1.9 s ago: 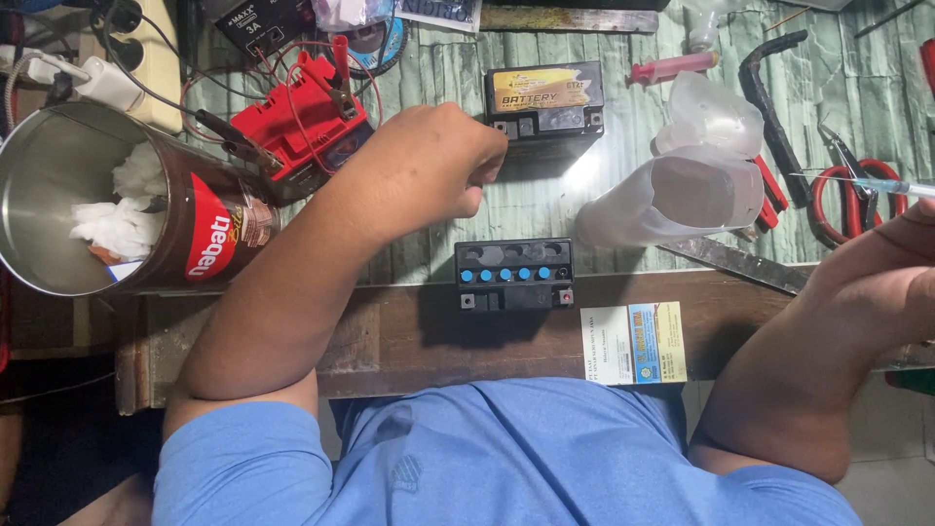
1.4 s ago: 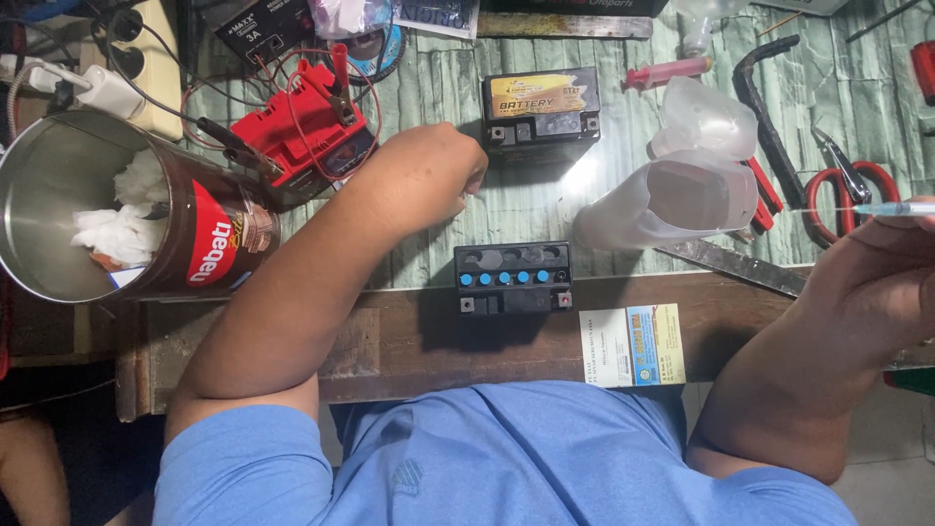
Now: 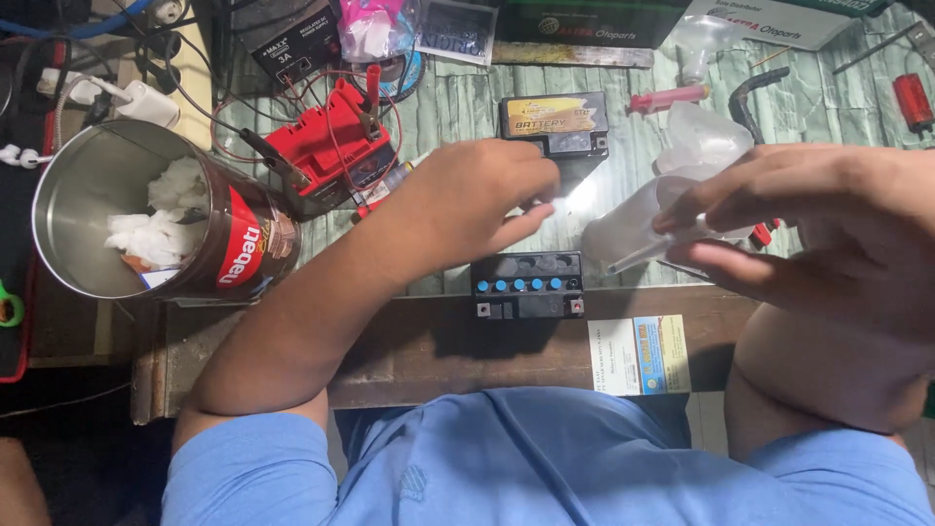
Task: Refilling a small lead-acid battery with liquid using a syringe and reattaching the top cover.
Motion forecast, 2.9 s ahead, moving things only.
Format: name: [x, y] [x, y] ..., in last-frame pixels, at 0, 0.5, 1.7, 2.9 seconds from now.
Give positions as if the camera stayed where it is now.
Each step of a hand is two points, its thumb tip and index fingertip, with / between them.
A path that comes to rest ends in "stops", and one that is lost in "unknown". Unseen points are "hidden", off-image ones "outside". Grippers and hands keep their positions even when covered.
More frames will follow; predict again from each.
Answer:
clear syringe with needle: [665, 245] [624, 234] [622, 248] [617, 254]
left hand: [543, 212]/[531, 203] [606, 259]/[627, 220] [605, 274]/[610, 266] [599, 277]/[613, 267]
right hand: [686, 268]/[674, 238] [626, 253]/[637, 225] [645, 257]/[632, 247] [643, 264]/[632, 260]

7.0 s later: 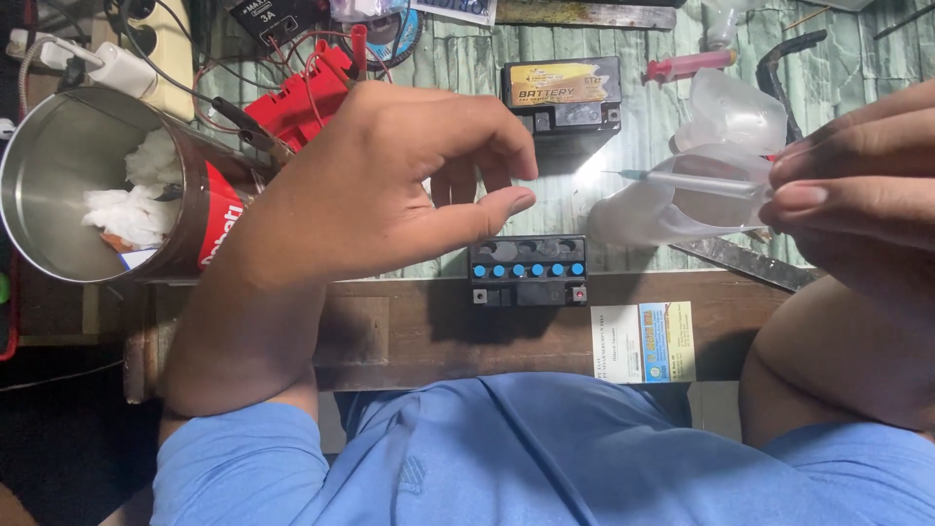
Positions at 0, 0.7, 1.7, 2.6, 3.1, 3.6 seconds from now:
clear syringe with needle: [698, 183] [740, 167] [762, 169] [785, 137] [749, 116] [741, 110]
flat black battery cover: hidden [461, 131] [469, 210] [456, 218] stops
crumpled white tissue: hidden [457, 155] hidden [468, 167] [495, 109] [571, 127]
left hand: [527, 190]/[520, 181] [406, 158]/[428, 154] [453, 194]/[464, 199] [426, 170]/[435, 176] [489, 128]/[464, 110] [536, 135]/[567, 108]
right hand: [788, 199]/[790, 195] [817, 179]/[850, 163] [854, 166]/[843, 167] [884, 105]/[844, 133] [876, 108]/[866, 71] [802, 85]/[853, 53]

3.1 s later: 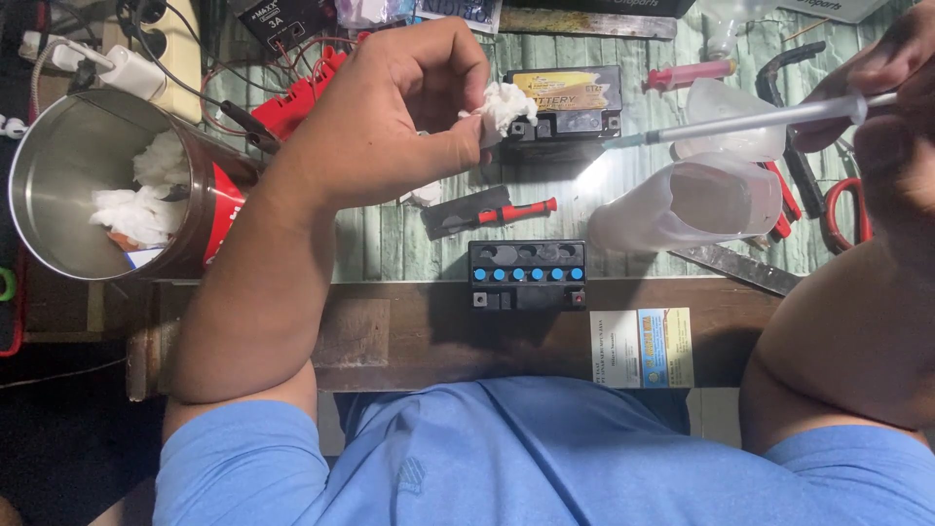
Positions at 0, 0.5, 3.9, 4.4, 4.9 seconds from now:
clear syringe with needle: [752, 121] [745, 115] hidden hidden [819, 228]
crumpled white tissue: [504, 110] [579, 128] [393, 211] [139, 206] [139, 206]
left hand: [498, 128]/[474, 110] [544, 134]/[575, 110] [377, 223]/[383, 215] [67, 250]/[112, 208] [502, 196]/[493, 198]
right hand: [877, 115]/[868, 78] [804, 91]/[855, 60] unknown

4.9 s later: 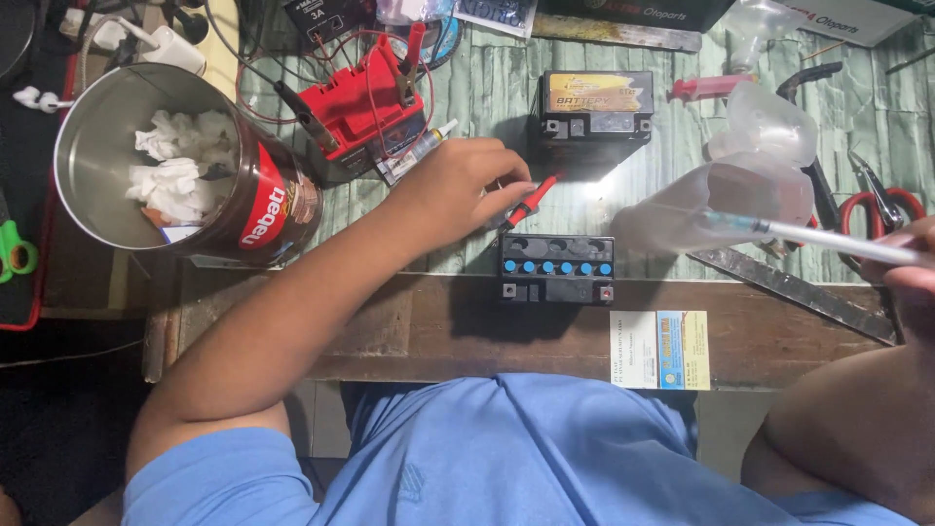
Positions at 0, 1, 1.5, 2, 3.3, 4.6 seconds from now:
clear syringe with needle: [825, 238] [706, 288] [828, 282] [742, 261] stops
flat black battery cover: [500, 216] [500, 216] [500, 216] [500, 216] [590, 249] [553, 256]
small red screwdriver: [530, 202] [564, 197] [503, 164] [504, 161] [468, 125] [468, 125]
left hand: [531, 188]/[520, 190] [543, 217]/[541, 192] [485, 179]/[484, 173] [475, 182]/[489, 172] [553, 253]/[569, 241] [468, 222]/[518, 198]
right hand: [889, 260]/[882, 251] [713, 323]/[740, 348] [815, 294]/[830, 348] [739, 270]/[758, 295] [631, 323]/[657, 289] [594, 281]/[595, 271]

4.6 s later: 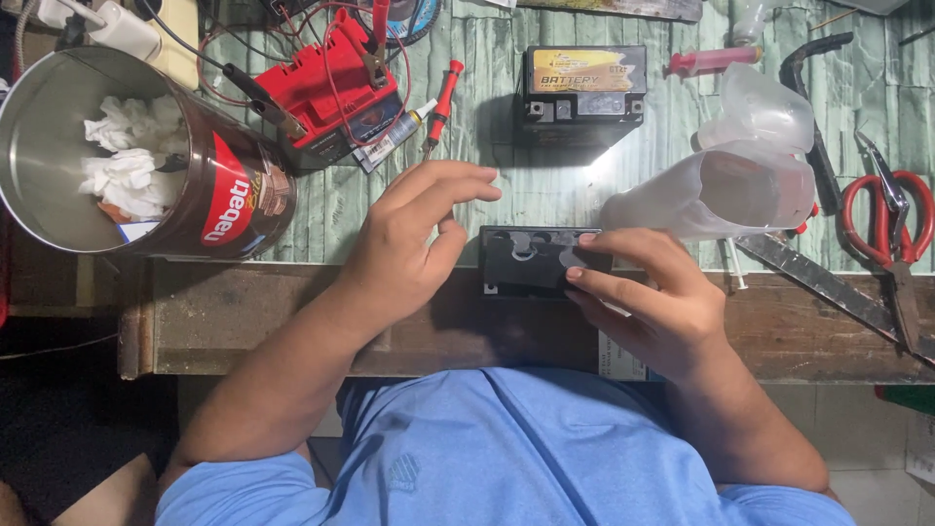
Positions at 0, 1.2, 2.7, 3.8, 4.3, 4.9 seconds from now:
small black battery with blue caps: [538, 266] [538, 266] [520, 297] [519, 299] [536, 296] [530, 304]
flat black battery cover: [532, 256] [528, 252] [518, 281] [524, 270] [537, 271] [533, 283]
left hand: [441, 221]/[492, 196] [498, 245]/[520, 223] [478, 279]/[504, 260] [509, 316]/[511, 260] [527, 287]/[548, 284] [509, 305]/[514, 302]
right hand: [574, 282]/[574, 273] [586, 268]/[562, 256] [573, 304]/[562, 286] [566, 296]/[565, 284] [574, 288]/[558, 291] [570, 303]/[559, 312]

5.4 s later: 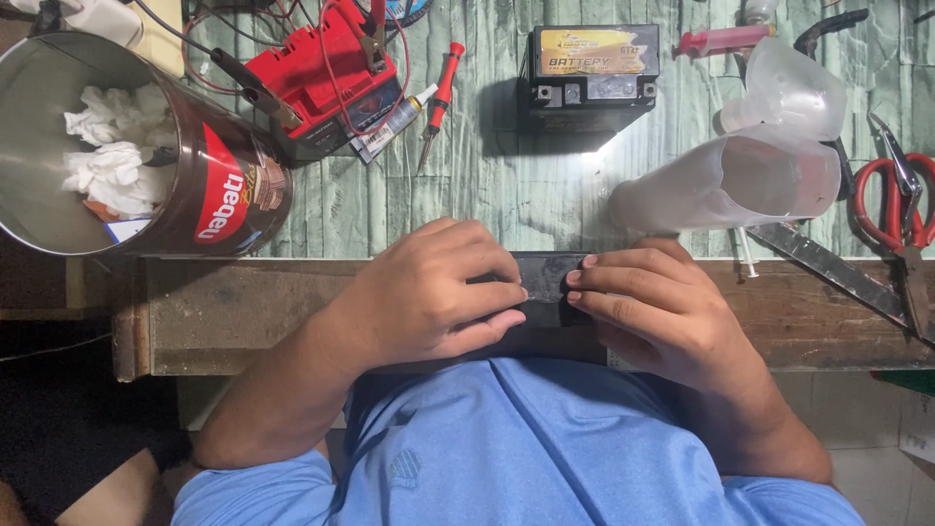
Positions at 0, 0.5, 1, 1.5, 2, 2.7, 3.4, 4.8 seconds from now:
left hand: [523, 314]/[517, 304] [482, 306]/[479, 289] [474, 341]/[486, 296] [482, 289]/[463, 267] [500, 268]/[518, 231] [547, 342]/[542, 284] [557, 353]/[549, 286] [481, 242]/[509, 198]
right hand: [589, 302]/[567, 305] [581, 316]/[574, 297] [587, 303]/[571, 306] [634, 299]/[624, 296] [588, 285]/[572, 218] [589, 300]/[573, 258] [546, 333]/[563, 258] [550, 341]/[584, 221]

